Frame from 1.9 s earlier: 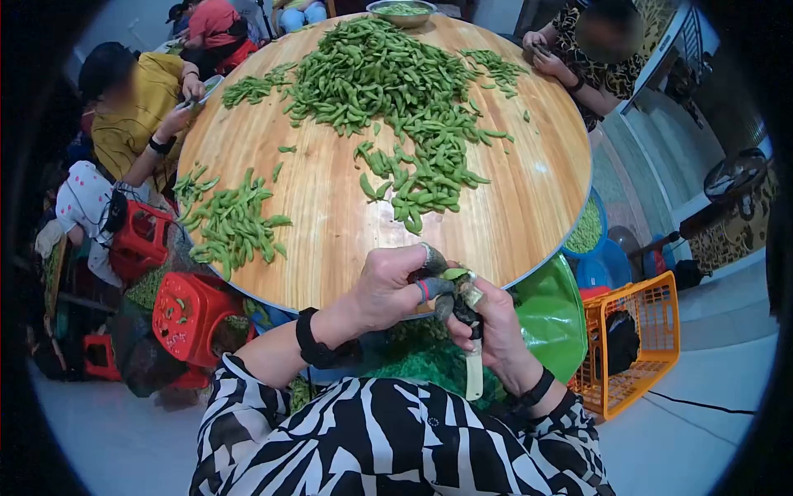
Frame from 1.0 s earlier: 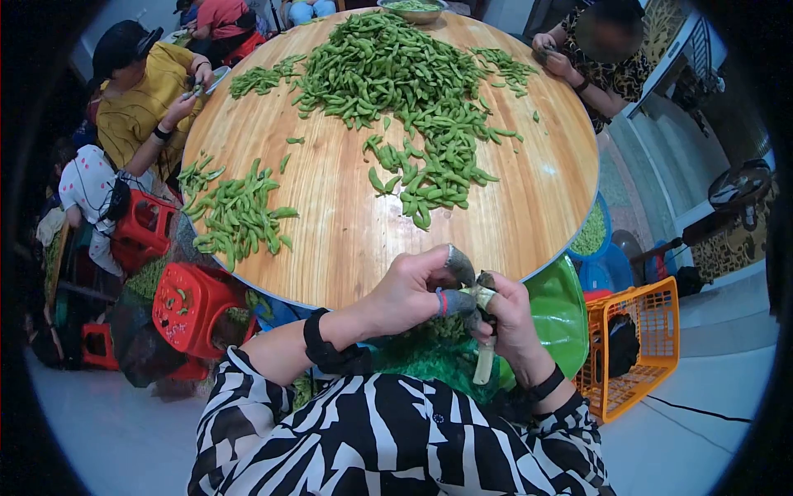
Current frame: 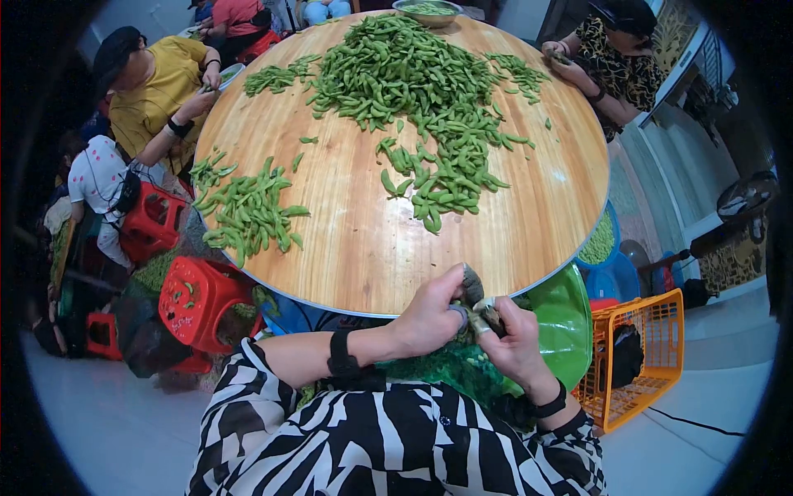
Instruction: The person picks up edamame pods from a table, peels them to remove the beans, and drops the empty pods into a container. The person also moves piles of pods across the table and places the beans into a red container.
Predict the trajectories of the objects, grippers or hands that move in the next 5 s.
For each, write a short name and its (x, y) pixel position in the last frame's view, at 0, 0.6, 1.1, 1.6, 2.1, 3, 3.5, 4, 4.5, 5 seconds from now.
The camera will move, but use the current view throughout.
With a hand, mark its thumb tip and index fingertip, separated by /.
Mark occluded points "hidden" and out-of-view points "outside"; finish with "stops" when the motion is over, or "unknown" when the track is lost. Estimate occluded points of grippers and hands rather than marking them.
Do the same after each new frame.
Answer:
small knife with pale handle: (491, 325) (493, 368) (487, 367) (492, 354) (492, 354) (492, 357) (497, 368) (494, 365) (505, 348) (494, 309)
green edamame pod: (472, 312) (464, 318) (292, 161) stops
green edamame pod: (388, 182) (388, 182) (387, 178) (391, 195) (395, 225) (476, 275) (477, 285) (485, 276) (483, 292) (478, 301)
green edamame pod: (404, 186) (404, 186) (404, 186) (404, 203) (406, 228) (407, 215) stops
left hand: (461, 316)/(477, 292) (458, 320)/(467, 304) (386, 173)/(377, 170) (383, 193)/(384, 184) (394, 229)/(398, 216) (467, 288)/(463, 258) (458, 294)/(467, 276) (475, 287)/(474, 282) (471, 286)/(469, 297) (468, 297)/(463, 308)
right hand: (477, 328)/(484, 317) (477, 321)/(472, 318) (499, 306)/(483, 299) (505, 292)/(482, 282) (493, 298)/(473, 276) (490, 297)/(472, 268) (495, 295)/(471, 275) (497, 301)/(475, 280) (483, 294)/(490, 275) (475, 311)/(480, 296)

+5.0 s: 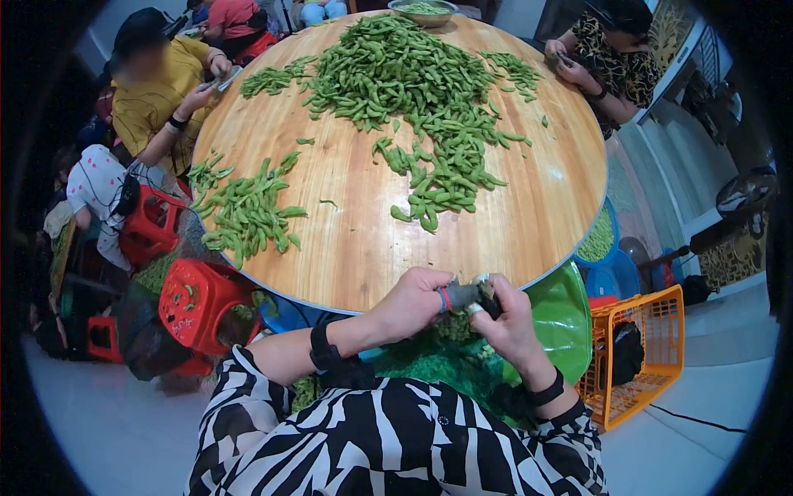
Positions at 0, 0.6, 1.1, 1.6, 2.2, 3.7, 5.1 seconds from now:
small knife with pale handle: (491, 308) (495, 349) (493, 346) (481, 348) (483, 348) (491, 355) (500, 319)
green edamame pod: (400, 215) (401, 218) (394, 216) (469, 263) (460, 269) (466, 290) (311, 185)
left hand: (464, 296)/(460, 306) (403, 219)/(399, 212) (389, 224)/(392, 208) (455, 277)/(458, 265) (454, 280)/(447, 259) (459, 289)/(455, 273) (445, 229)/(449, 224)
right hand: (472, 309)/(477, 294) (477, 315)/(464, 302) (484, 296)/(463, 276) (481, 287)/(460, 271) (475, 289)/(456, 265) (481, 301)/(459, 277) (479, 319)/(478, 304)

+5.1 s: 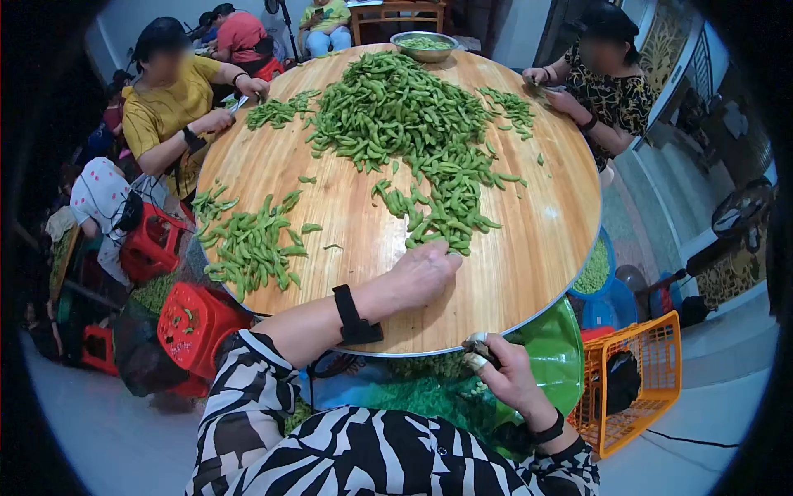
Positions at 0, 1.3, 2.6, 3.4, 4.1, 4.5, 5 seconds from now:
small knife with pale handle: (491, 360) (484, 377) (492, 395) (493, 337) (481, 360) (487, 357) (487, 364)
green edamame pod: (444, 254) (437, 265) (469, 324) (471, 332) (431, 344) hidden hidden
green edamame pod: hidden (379, 191) (379, 191) (379, 191) (379, 191) (380, 186) (368, 116)
left hand: (440, 272)/(444, 267) (430, 271)/(434, 262) (455, 333)/(464, 318) (465, 326)/(460, 341) (423, 352)/(421, 345) (371, 198)/(367, 193) (378, 124)/(368, 126)
right hand: (471, 360)/(470, 346) (480, 329)/(463, 303) (489, 334)/(467, 314) (469, 339)/(478, 312) (467, 364)/(469, 349) (467, 365)/(463, 349) (472, 347)/(460, 322)

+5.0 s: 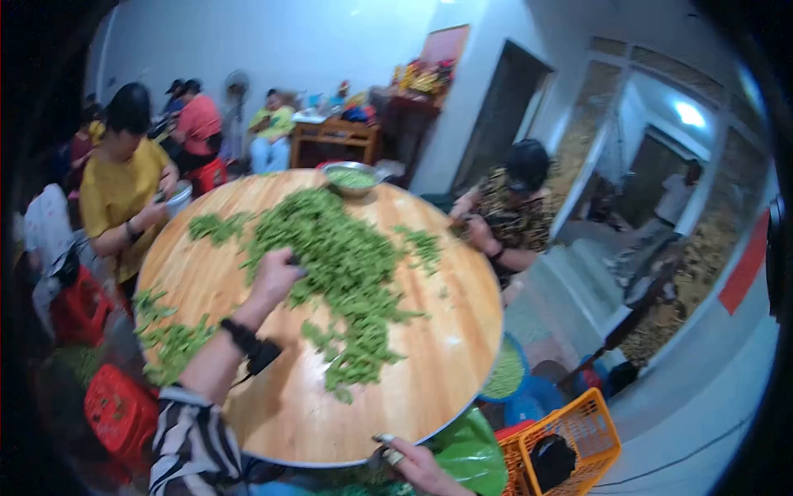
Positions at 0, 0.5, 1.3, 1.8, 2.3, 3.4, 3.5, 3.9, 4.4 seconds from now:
small knife with pale handle: (404, 466) (406, 471) (411, 488) (406, 477) (407, 494) (397, 466) (401, 467) (411, 469) (416, 477)
green edamame pod: hidden (394, 423) (386, 432) (386, 435) (381, 440) (376, 460) (378, 463) (361, 442) hidden
left hand: (306, 270)/(297, 271) (393, 432)/(393, 428) (379, 437)/(380, 428) (378, 440)/(379, 431) (370, 447)/(378, 436) (369, 466)/(375, 463) (372, 472)/(379, 470) (348, 449)/(358, 440) (330, 365)/(338, 360)
right hand: (389, 454)/(376, 436) (403, 441)/(391, 418) (399, 448)/(383, 426) (396, 447)/(381, 429) (395, 446)/(375, 433) (386, 468)/(391, 452) (391, 471)/(393, 456) (400, 474)/(402, 459) (408, 456)/(391, 445)

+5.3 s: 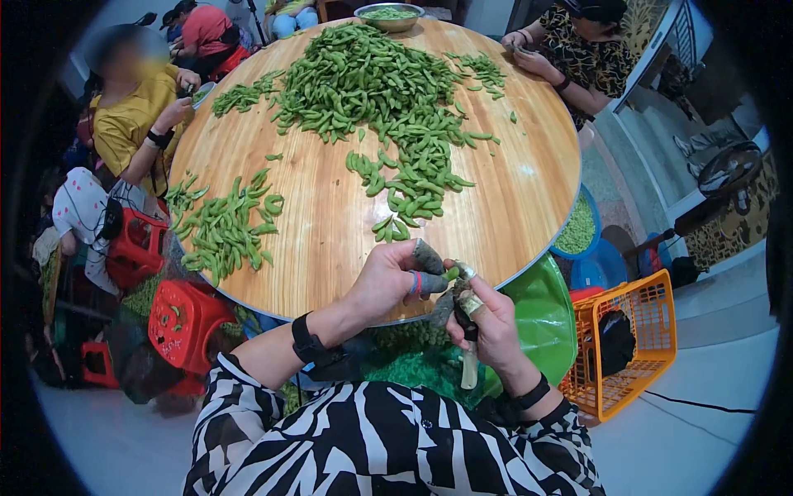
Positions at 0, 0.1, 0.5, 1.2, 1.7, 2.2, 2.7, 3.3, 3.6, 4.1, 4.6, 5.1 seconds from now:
small knife with pale handle: (470, 355) (471, 355) (476, 361) (475, 368) (477, 336) (459, 321) (457, 343) (479, 354) (465, 356) (463, 358) (470, 354) (476, 324)
green edamame pod: (452, 272) (452, 273) (455, 283) (446, 285) (445, 288) (438, 313) (357, 261) (284, 212) stops
green edamame pod: hidden hidden hidden hidden hidden hidden (379, 225) (388, 228) (435, 270) (441, 277) (445, 284) (450, 308)
left hand: (441, 285)/(443, 269) (444, 286)/(446, 268) (440, 293)/(443, 272) (433, 300)/(444, 279) (433, 298)/(441, 304) (419, 325)/(420, 319) (319, 233)/(333, 217) (382, 241)/(382, 227) (425, 278)/(421, 267) (434, 283)/(428, 264) (433, 285)/(427, 266) (445, 308)/(451, 284)
right hand: (468, 293)/(448, 265) (467, 294)/(447, 267) (471, 297)/(448, 273) (466, 297)/(444, 274) (452, 304)/(450, 277) (447, 326)/(449, 303) (443, 347)/(444, 334) (471, 304)/(449, 287) (457, 292)/(437, 271) (463, 292)/(437, 271) (459, 300)/(440, 274) (459, 323)/(455, 295)

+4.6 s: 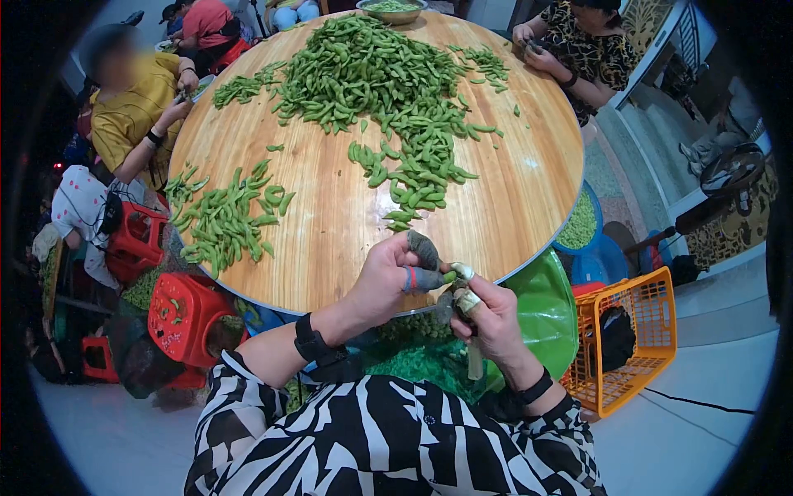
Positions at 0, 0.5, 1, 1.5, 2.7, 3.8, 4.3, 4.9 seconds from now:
small knife with pale handle: (473, 347) (479, 317) (468, 334) (484, 342) (471, 349) (484, 328) (478, 303) (470, 331)
green edamame pod: (449, 277) (453, 301) hidden hidden hidden hidden hidden hidden
green edamame pod: hidden hidden hidden (396, 212) (454, 270) (457, 285) (462, 293) hidden
left hand: (436, 277)/(430, 257) (448, 300)/(454, 276) (339, 249)/(347, 239) (391, 214)/(392, 204) (437, 268)/(435, 259) (447, 280)/(441, 284) (447, 289)/(441, 294) (358, 253)/(358, 245)
right hand: (463, 292)/(444, 266) (462, 316)/(458, 288) (458, 341)/(448, 319) (475, 304)/(454, 286) (469, 283)/(450, 258) (458, 296)/(458, 276) (457, 309)/(458, 289) (461, 337)/(465, 326)

